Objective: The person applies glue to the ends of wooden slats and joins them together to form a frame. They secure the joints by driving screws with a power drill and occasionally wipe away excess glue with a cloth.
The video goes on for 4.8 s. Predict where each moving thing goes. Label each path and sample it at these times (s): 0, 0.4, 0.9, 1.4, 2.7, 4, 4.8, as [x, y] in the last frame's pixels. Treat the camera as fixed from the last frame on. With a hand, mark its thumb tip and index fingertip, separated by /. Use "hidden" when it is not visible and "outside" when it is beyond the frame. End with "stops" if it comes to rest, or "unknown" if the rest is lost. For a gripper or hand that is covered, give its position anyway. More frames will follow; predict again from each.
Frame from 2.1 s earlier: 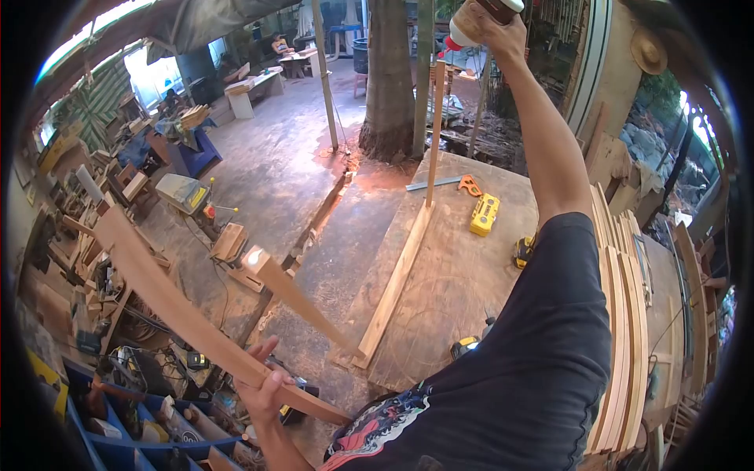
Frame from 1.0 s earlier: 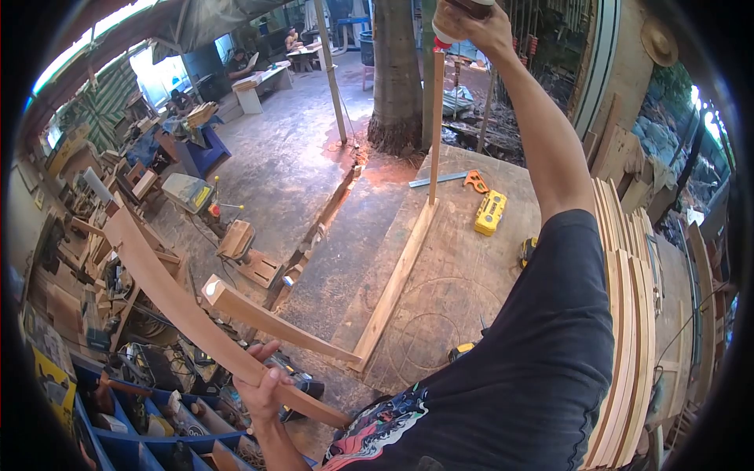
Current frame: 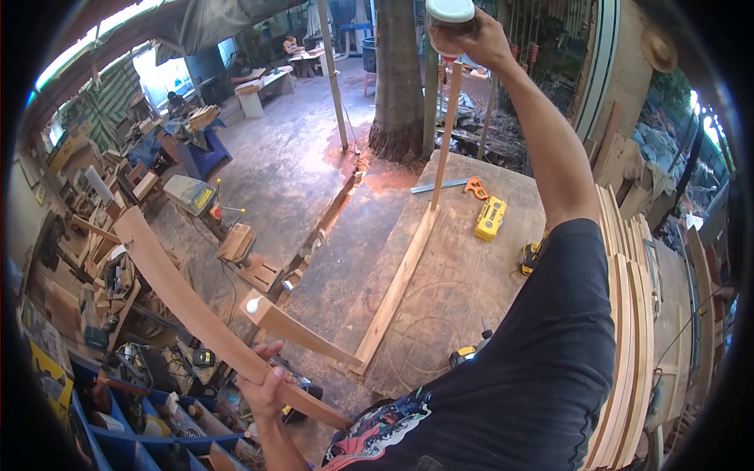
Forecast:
white glue bottle with red cap: [450, 20] [488, 25] [491, 251] [487, 287] stops
wooden slat with screws at its ends: [218, 337] [256, 299] [195, 348] [221, 368] [389, 44] [403, 165] [403, 159]
gray and black cordless impact driver: [470, 351] [470, 351] [470, 351] [470, 351] [487, 364] outside [203, 461]
left hand: [279, 369]/[262, 344] [317, 366]/[293, 341] [205, 345]/[206, 329] [185, 329]/[192, 325] [320, 15]/[345, 17] [386, 95]/[421, 117] [381, 93]/[421, 107]
right hand: [439, 32]/[453, 8] [471, 21]/[494, 2] [483, 262]/[472, 253] [478, 298]/[476, 292] [480, 358]/[495, 352] outside outside

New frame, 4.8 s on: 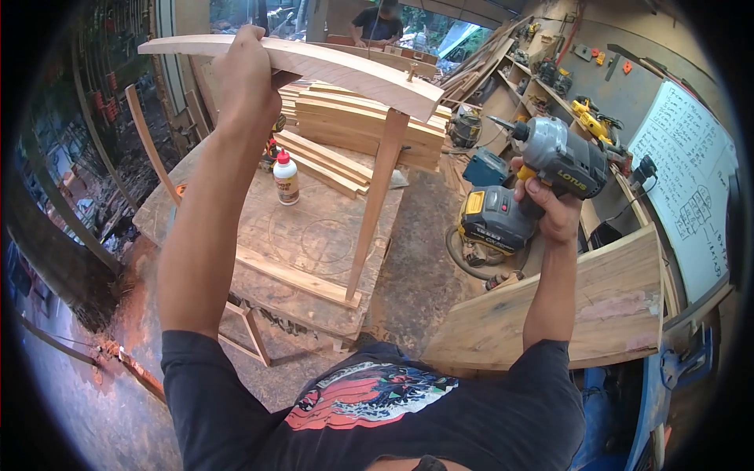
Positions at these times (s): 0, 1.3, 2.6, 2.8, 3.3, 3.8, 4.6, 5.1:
wooden slat with screws at its ends: [291, 59] [288, 63] [287, 64] [282, 63] [284, 68] [279, 68] stops
gray and black cordless impact driver: [534, 188] [367, 228] stops
left hand: [262, 27]/[269, 34] [252, 39]/[257, 44] [251, 38]/[261, 40] [245, 39]/[256, 41] [249, 47]/[255, 49] [246, 47]/[258, 60] [240, 47]/[239, 61] [241, 49]/[244, 63]
right hand: [529, 186]/[531, 153] [357, 228]/[363, 219] [392, 133]/[400, 104] [390, 132]/[398, 106] [410, 137]/[409, 115] [402, 202]/[404, 192] [428, 196]/[427, 184] [423, 91]/[409, 16]

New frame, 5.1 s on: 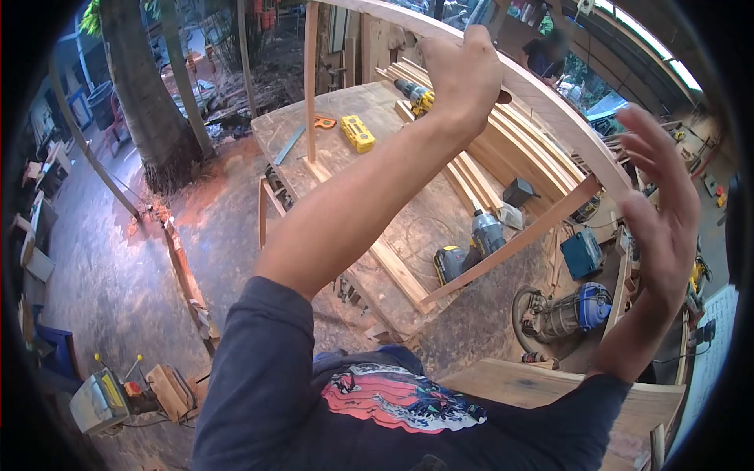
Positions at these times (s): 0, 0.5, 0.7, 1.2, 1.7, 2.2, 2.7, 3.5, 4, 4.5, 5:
wooden slat with screws at its ends: [501, 68] [476, 53] [478, 53] [444, 35] [440, 32] [462, 62] [507, 109] [419, 1] [478, 83] [501, 77] [503, 83]
gray and black cordless impact driver: [474, 248] [474, 248] [474, 248] [474, 248] [474, 248] [474, 248] [474, 248] [475, 248] [469, 251] [707, 266] [727, 190]
left hand: [478, 33]/[468, 46] [314, 23]/[333, 23] [280, 12]/[295, 14] outside/[323, 1] outside/[323, 2] outside [487, 81]/[520, 63] [445, 41]/[442, 29] [483, 75]/[512, 62] [493, 83]/[516, 63] [503, 81]/[521, 64]
right hand: [643, 192]/[651, 118] [593, 178]/[583, 115] [603, 193]/[606, 140] [617, 217]/[631, 168] [613, 213]/[624, 165] [598, 192]/[603, 141] [590, 227]/[611, 126] [480, 264]/[495, 224] [469, 253]/[476, 243] [714, 259]/[713, 220] [719, 191]/[708, 149]

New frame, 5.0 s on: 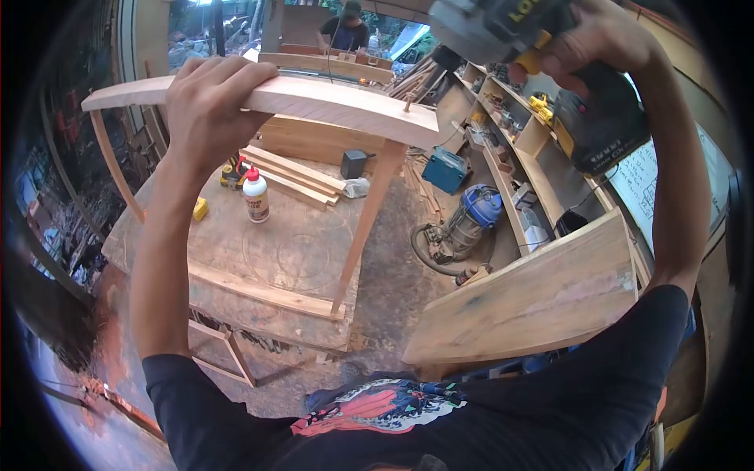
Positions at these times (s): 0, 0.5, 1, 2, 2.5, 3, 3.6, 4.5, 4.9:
wooden slat with screws at its ends: [271, 94] [270, 96] [272, 97] [282, 95] [283, 96] [307, 102] [286, 102] stops
gray and black cordless impact driver: [554, 59] [538, 44] [533, 43] [508, 41] [491, 41] [481, 48] [481, 48] [488, 38] [489, 43]
left hand: [266, 97]/[272, 73] [261, 96]/[271, 73] [259, 95]/[271, 72] [260, 91]/[278, 68] [259, 92]/[274, 67] [252, 118]/[264, 73] [391, 201]/[388, 202] stops
right hand: [542, 67]/[513, 33] [531, 54]/[492, 30] [511, 51]/[473, 30] [503, 48]/[482, 40] [478, 41]/[456, 34] [472, 37]/[450, 30] [481, 36]/[458, 27] [483, 35]/[456, 25] [471, 41]/[443, 31]

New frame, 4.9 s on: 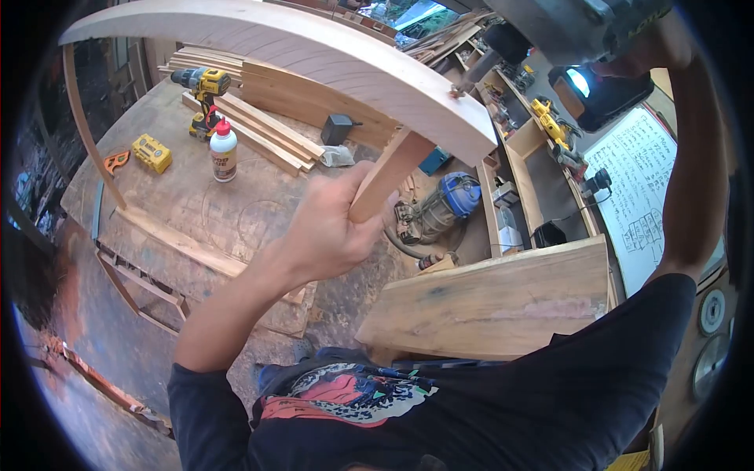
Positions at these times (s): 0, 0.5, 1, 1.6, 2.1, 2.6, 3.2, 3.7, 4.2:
gray and black cordless impact driver: [589, 49] [586, 45] [584, 37] [560, 40] [564, 27] [438, 121] [444, 245] [508, 414] [515, 443]
left hand: [394, 193]/[391, 194] [388, 200]/[386, 195] [393, 205]/[393, 189] [394, 205]/[384, 203] [391, 206]/[383, 195] [370, 230]/[345, 182] [69, 201]/[72, 179] unknown
right hand: [566, 35]/[524, 9] [553, 31]/[508, 5] [548, 31]/[501, 2] [545, 35]/[493, 0] outside [427, 137]/[426, 121] [449, 236]/[448, 220] [536, 398]/[543, 391] outside

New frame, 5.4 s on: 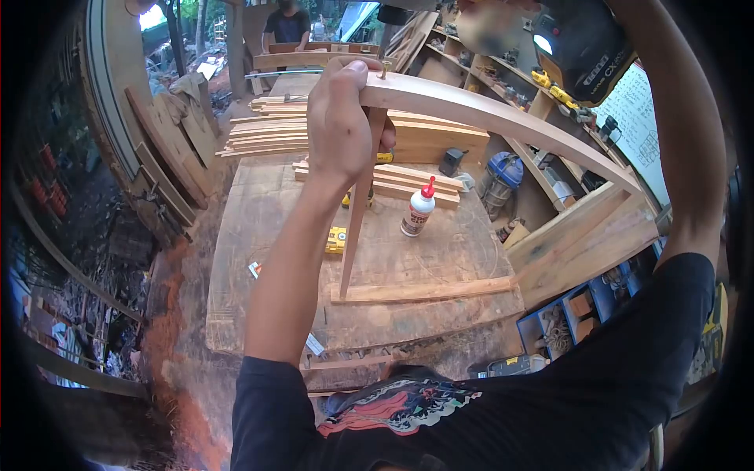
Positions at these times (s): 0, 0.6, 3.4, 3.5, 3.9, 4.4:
gray and black cordless impact driver: [542, 29] [531, 35] hidden [506, 48] [523, 54] hidden

